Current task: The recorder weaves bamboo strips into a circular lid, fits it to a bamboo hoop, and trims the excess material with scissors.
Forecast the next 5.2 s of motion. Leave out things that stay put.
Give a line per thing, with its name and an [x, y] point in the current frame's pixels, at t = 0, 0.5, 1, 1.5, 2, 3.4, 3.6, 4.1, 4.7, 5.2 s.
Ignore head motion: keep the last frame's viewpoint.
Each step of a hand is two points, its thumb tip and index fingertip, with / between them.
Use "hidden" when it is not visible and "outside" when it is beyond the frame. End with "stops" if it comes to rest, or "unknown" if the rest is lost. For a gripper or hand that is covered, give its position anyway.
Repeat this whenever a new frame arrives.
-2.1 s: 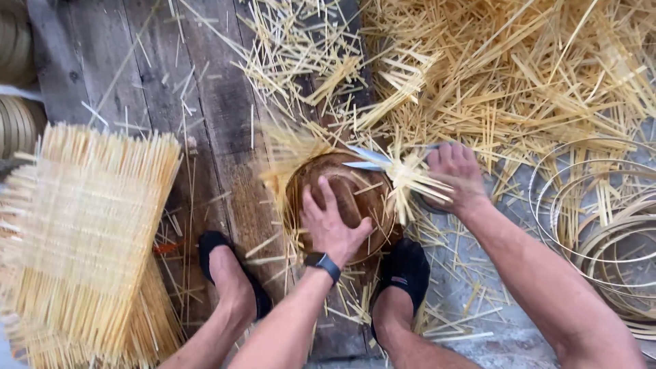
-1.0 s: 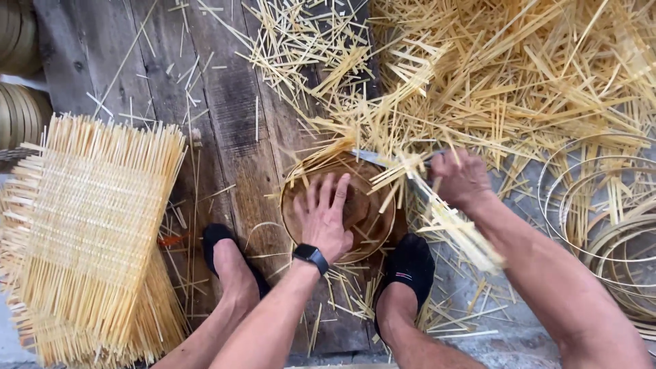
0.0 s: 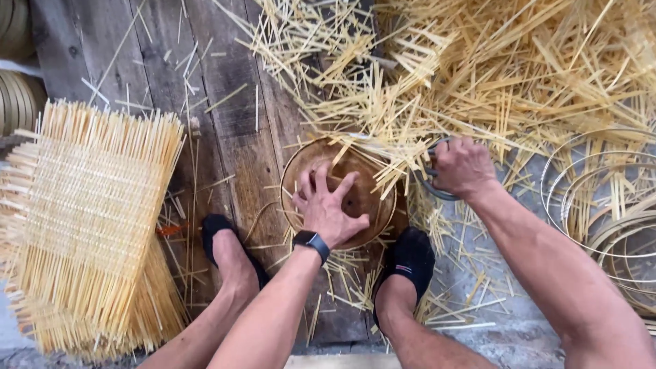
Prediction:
metal scissors: [422, 162] [414, 164] [409, 161] [395, 158] [397, 161] [477, 155] stops
round wooden mold: [338, 194] [337, 193] [336, 195] [335, 203] [334, 206] [357, 208] [359, 211] [350, 204] [358, 188] [351, 186]
round woven bamboo lid: [338, 194] [336, 194] [333, 197] [331, 204] [328, 208] [358, 209] [361, 208] [351, 204] [354, 193] [361, 189]
left hand: [364, 223]/[354, 179] [363, 224]/[355, 180] [352, 235]/[359, 195] [338, 247]/[358, 211] [334, 252]/[354, 220] [364, 149]/[360, 148] [379, 155]/[367, 155] [306, 172]/[299, 171] [314, 219]/[323, 219] [348, 239]/[347, 234]
right hand: [444, 161]/[452, 157] [419, 175]/[450, 166] [428, 163]/[446, 153] [433, 170]/[439, 154] [430, 169]/[440, 166] [457, 188]/[472, 175] [406, 202]/[412, 199] [403, 206]/[412, 214] [403, 211]/[399, 218] [393, 223]/[390, 219]

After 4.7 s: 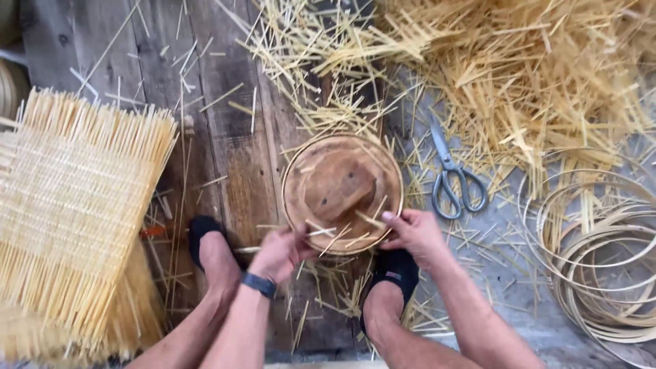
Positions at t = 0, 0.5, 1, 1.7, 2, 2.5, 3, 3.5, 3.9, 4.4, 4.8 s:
round wooden mold: [342, 194] [341, 191] [379, 200] [420, 224] [452, 221] [432, 220] [322, 184] hidden hidden hidden hidden
round woven bamboo lid: [342, 195] [349, 191] [368, 192] [296, 191] [291, 207] outside hidden hidden hidden hidden hidden
bunch of bamboo hoops: hidden hidden hidden hidden hidden hidden hidden hidden outside [589, 213] [583, 222]
left hand: [298, 223]/[306, 223] [330, 245]/[329, 240] [328, 240]/[310, 204] [237, 192]/[258, 186] [277, 252]/[283, 252] [370, 191]/[367, 202] [272, 184]/[281, 184] [504, 99]/outside [502, 81]/outside [492, 77]/[433, 23] [532, 54]/outside
right hand: [385, 217]/[381, 224] [375, 229]/[372, 226] [370, 223]/[398, 179] [451, 259]/[437, 204] [484, 254]/[471, 213] [473, 257]/[455, 215] [584, 289]/[561, 267] outside outside outside outside

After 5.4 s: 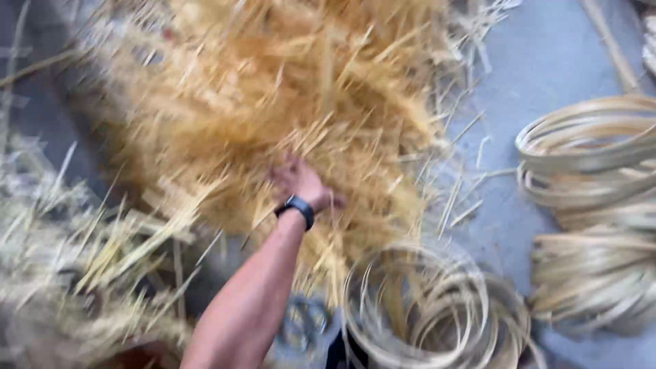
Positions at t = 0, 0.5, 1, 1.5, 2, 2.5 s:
straw hand broom: [501, 110] [412, 185] [362, 351] outside outside [284, 173]
left hand: [352, 195]/[292, 157] [392, 345]/[320, 277] outside outside outside outside

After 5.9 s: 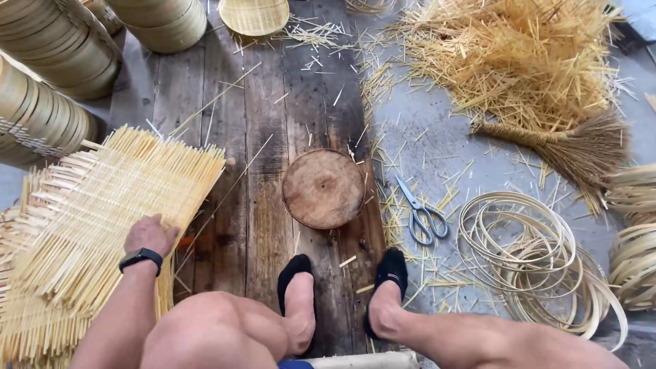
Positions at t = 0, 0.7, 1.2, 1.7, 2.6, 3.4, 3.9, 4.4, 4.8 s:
square woven bamboo mat: [118, 215] [99, 224] [156, 85] [313, 201] [313, 207] [313, 213] [312, 208] stops
bunch of bamboo hoops: [516, 236] [516, 236] [516, 236] [516, 236] [516, 236] [516, 236] [516, 236] [511, 254] [518, 249]
left hand: [179, 229]/[159, 219] [163, 243]/[147, 235] [141, 133]/[155, 115] [311, 251]/[305, 222] [299, 231]/[270, 213] [299, 235]/[271, 218] [321, 260]/[332, 223] stops

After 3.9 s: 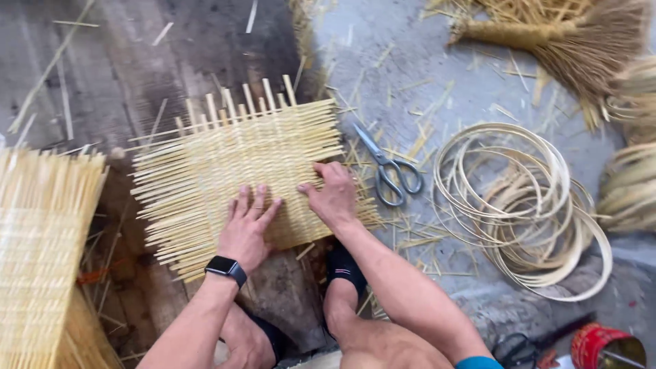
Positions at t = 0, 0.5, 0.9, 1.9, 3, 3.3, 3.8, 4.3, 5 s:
square woven bamboo mat: [251, 184] [255, 180] [255, 180] [249, 178] [249, 178] [249, 178] [249, 178] [249, 178] [241, 166]
bunch of bamboo hoops: [502, 184] [508, 185] [519, 184] [500, 182] stops
single bamboo hoop: hidden hidden hidden [314, 185] [253, 176] [255, 172] [260, 177] [263, 177] [251, 173]
left hand: [278, 247]/[282, 198] [281, 249]/[285, 195] [279, 247]/[283, 193] [183, 173]/[203, 193] [188, 196]/[185, 191] [199, 201]/[196, 196] [207, 200]/[199, 196] [211, 201]/[206, 199] [234, 123]/[231, 112]
right hand: [299, 187]/[315, 168] [492, 219]/[497, 218] [525, 223]/[520, 212] [432, 115]/[424, 158] [313, 158]/[309, 140] [312, 155]/[314, 137] [316, 161]/[321, 151] [320, 166]/[324, 156] [243, 245]/[229, 206]

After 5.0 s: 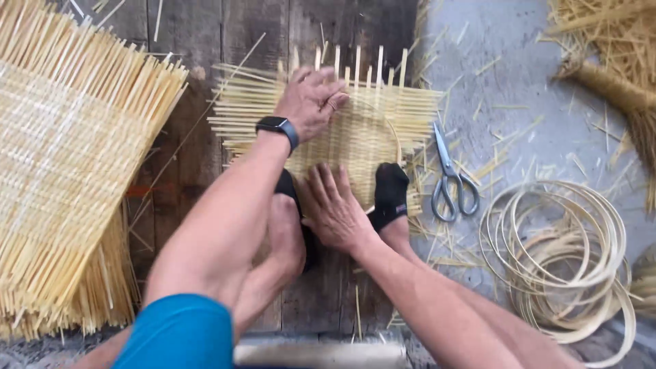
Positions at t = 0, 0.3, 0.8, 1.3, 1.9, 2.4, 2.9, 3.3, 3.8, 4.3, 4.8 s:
metal scissors: [448, 172] [448, 172] [448, 172] [448, 172] [448, 172] [448, 172] [448, 172] [449, 176] [452, 246] [433, 206] [445, 185]
round wooden mold: hidden hidden hidden hidden hidden hidden [377, 163] [377, 164] [367, 172] [372, 174] [373, 177]
square woven bamboo mat: [333, 144] [341, 153] [345, 144] [341, 155] [337, 160] [345, 169] [366, 154] [370, 157] [360, 165] [366, 171] [368, 172]
single bamboo hoop: [338, 154] [343, 159] [343, 158] [341, 162] [337, 167] [345, 172] [377, 164] [376, 165] [367, 173] [372, 175] [373, 178]
left hand: [342, 96]/[340, 82] [342, 92]/[344, 95] [346, 91]/[350, 85] [345, 84]/[332, 100] [333, 91]/[326, 106] [335, 134]/[298, 125] [354, 209]/[367, 196] [394, 190]/[383, 118] [384, 182]/[373, 130] [393, 173]/[356, 135] [390, 181]/[365, 135]
right hand: [303, 222]/[304, 179] [308, 208]/[305, 179] [324, 201]/[319, 185] [367, 88]/[366, 93] [383, 103]/[378, 124] [429, 130]/[430, 128] [480, 215]/[482, 213] [441, 210]/[458, 193] [435, 254]/[445, 254] [430, 222]/[442, 223] [446, 193]/[458, 194]

